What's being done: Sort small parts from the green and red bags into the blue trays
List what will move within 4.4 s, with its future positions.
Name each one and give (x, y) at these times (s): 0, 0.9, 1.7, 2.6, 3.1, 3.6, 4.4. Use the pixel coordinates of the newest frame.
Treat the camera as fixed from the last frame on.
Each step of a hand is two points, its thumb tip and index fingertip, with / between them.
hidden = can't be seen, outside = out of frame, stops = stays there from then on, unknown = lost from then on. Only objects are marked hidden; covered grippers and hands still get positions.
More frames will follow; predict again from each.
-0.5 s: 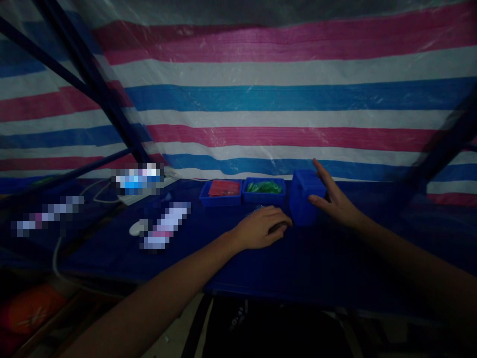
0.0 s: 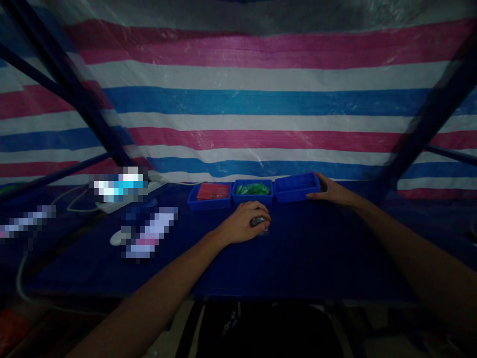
blue plastic tray: (253, 193) (253, 193) (250, 193) (278, 203) (284, 210) (276, 206) (265, 208)
bunch of green bags: (253, 189) (253, 189) (249, 189) (275, 200) (280, 208) (262, 218) (259, 219)
bunch of clear bags: (260, 225) (256, 229) (262, 231) (256, 232) (258, 230) (265, 241) hidden
left hand: (269, 225)/(273, 222) (268, 227)/(277, 222) (272, 236)/(275, 229) (266, 233)/(269, 225) (265, 227)/(266, 207) (275, 234)/(282, 209) (284, 248)/(289, 223)
right hand: (309, 195)/(305, 173) (311, 202)/(310, 174) (268, 207)/(260, 174) (296, 209)/(289, 169) (300, 211)/(303, 163) (281, 211)/(289, 170) (269, 223)/(265, 184)

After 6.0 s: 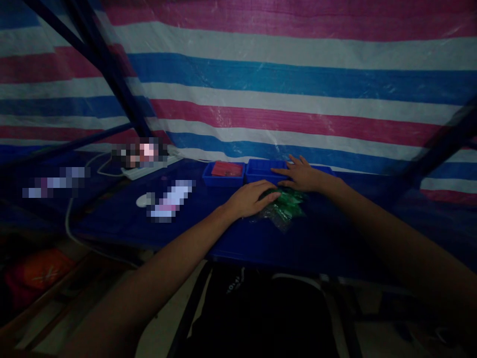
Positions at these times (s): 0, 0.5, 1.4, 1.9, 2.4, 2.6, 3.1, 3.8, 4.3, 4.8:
blue plastic tray: (266, 170) (276, 169) stops
blue plastic tray: (224, 176) (224, 176) (224, 176) (224, 176) (224, 176) (224, 176) (224, 176) (224, 176) (224, 176) (238, 168)
stack of red bags: (227, 170) (227, 170) (234, 167) (236, 168) (236, 169) (237, 168) (230, 158) (226, 205) (247, 206) (244, 205)
left hand: (279, 196)/(281, 192) (259, 180)/(261, 175) (240, 172)/(222, 166) (241, 175)/(224, 160) (240, 176)/(228, 159) (240, 175)/(230, 158) (236, 161)/(224, 143) (226, 211)/(232, 193) (252, 206)/(261, 191) (248, 175)/(248, 168)
right hand: (281, 183)/(274, 169) (291, 182)/(282, 175) stops

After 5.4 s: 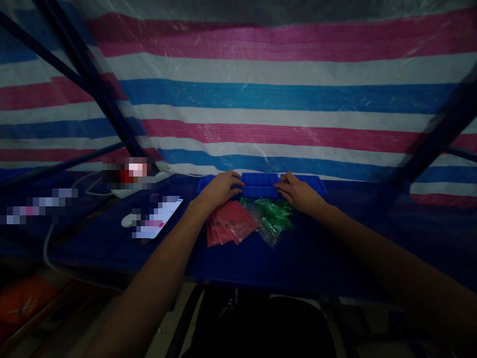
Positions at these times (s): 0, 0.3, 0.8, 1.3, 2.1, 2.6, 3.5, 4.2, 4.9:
small red parts bag: hidden hidden hidden (242, 223) (254, 196) (250, 187) (264, 182) (262, 190) (261, 188)
left hand: (241, 190)/(245, 186) (243, 189)/(247, 187) (246, 190)/(250, 189) (240, 175)/(241, 175) (238, 182)/(248, 177) (242, 179)/(243, 169) (259, 196)/(257, 186) (254, 191)/(256, 189) (256, 195)/(261, 191)
right hand: (280, 192)/(273, 186) (281, 191)/(275, 185) (283, 193)/(278, 191) (261, 213)/(256, 203) (273, 191)/(269, 188) (266, 195)/(268, 184) (268, 195)/(269, 194) (265, 195)/(268, 181) (267, 195)/(259, 195)

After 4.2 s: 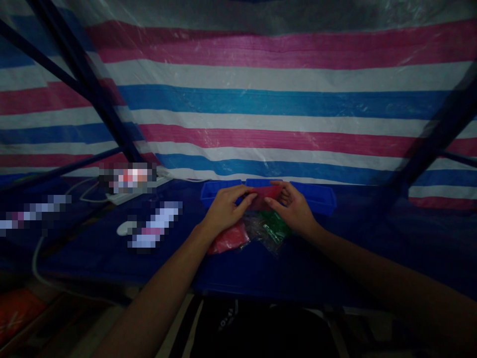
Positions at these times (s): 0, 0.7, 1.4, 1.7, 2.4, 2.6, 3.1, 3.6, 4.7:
small red parts bag: (263, 196) (262, 193) (261, 187) (242, 179) (229, 187) (219, 192) stops
small clear parts bag: hidden hidden hidden hidden hidden hidden (255, 218) (259, 209) (261, 205)
left hand: (255, 197)/(258, 194) (257, 201)/(262, 196) (257, 200)/(256, 185) (235, 180)/(229, 165) (223, 182)/(225, 181) (225, 182)/(224, 183) (235, 185)/(239, 189) (258, 211)/(258, 209) (259, 204)/(262, 203)
right hand: (267, 200)/(269, 187) (269, 201)/(261, 200) (278, 192)/(270, 188) (276, 193)/(270, 186) (273, 196)/(269, 193) (272, 197)/(267, 194) (257, 232)/(250, 216) (267, 205)/(265, 195) (265, 205)/(265, 197)

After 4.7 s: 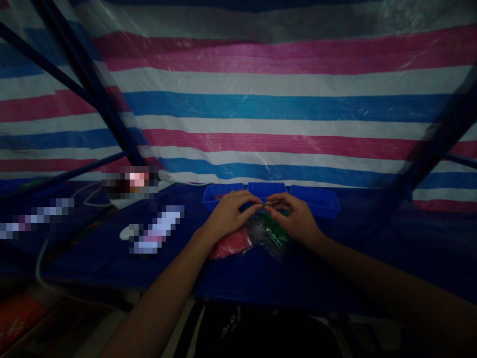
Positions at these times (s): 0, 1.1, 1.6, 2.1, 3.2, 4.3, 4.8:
small clear parts bag: (263, 209) (263, 208) (267, 205) (265, 201) (266, 202) (264, 201) (279, 188)
left hand: (262, 208)/(264, 207) (261, 207)/(263, 206) (265, 207)/(274, 198) (261, 204)/(267, 190) (265, 206)/(264, 190) (263, 203)/(259, 191) (253, 201)/(256, 199)
right hand: (268, 209)/(268, 201) (268, 209)/(267, 204) (271, 210)/(266, 207) (271, 204)/(272, 190) (271, 202)/(274, 197) (270, 203)/(272, 197) (283, 191)/(280, 187)

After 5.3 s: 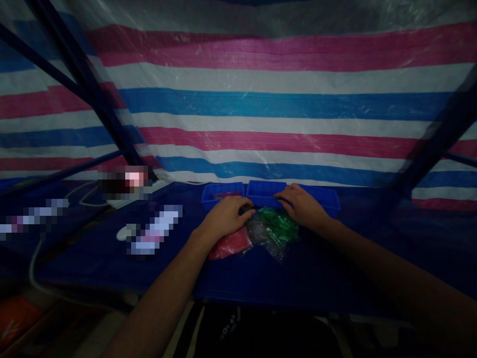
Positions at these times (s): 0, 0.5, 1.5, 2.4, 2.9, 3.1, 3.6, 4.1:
small clear parts bag: hidden hidden (260, 217) (266, 208) (264, 216) stops
left hand: (254, 212)/(257, 207) (247, 199)/(249, 198) (252, 211)/(265, 202) (261, 207)/(264, 196) (263, 205)/(264, 205) (262, 206)/(264, 206) (264, 210)/(266, 210) (263, 211)/(265, 210)
right hand: (280, 203)/(272, 198) (270, 220)/(263, 211) (269, 216)/(260, 212) (274, 200)/(274, 192) (268, 208)/(268, 197) stops

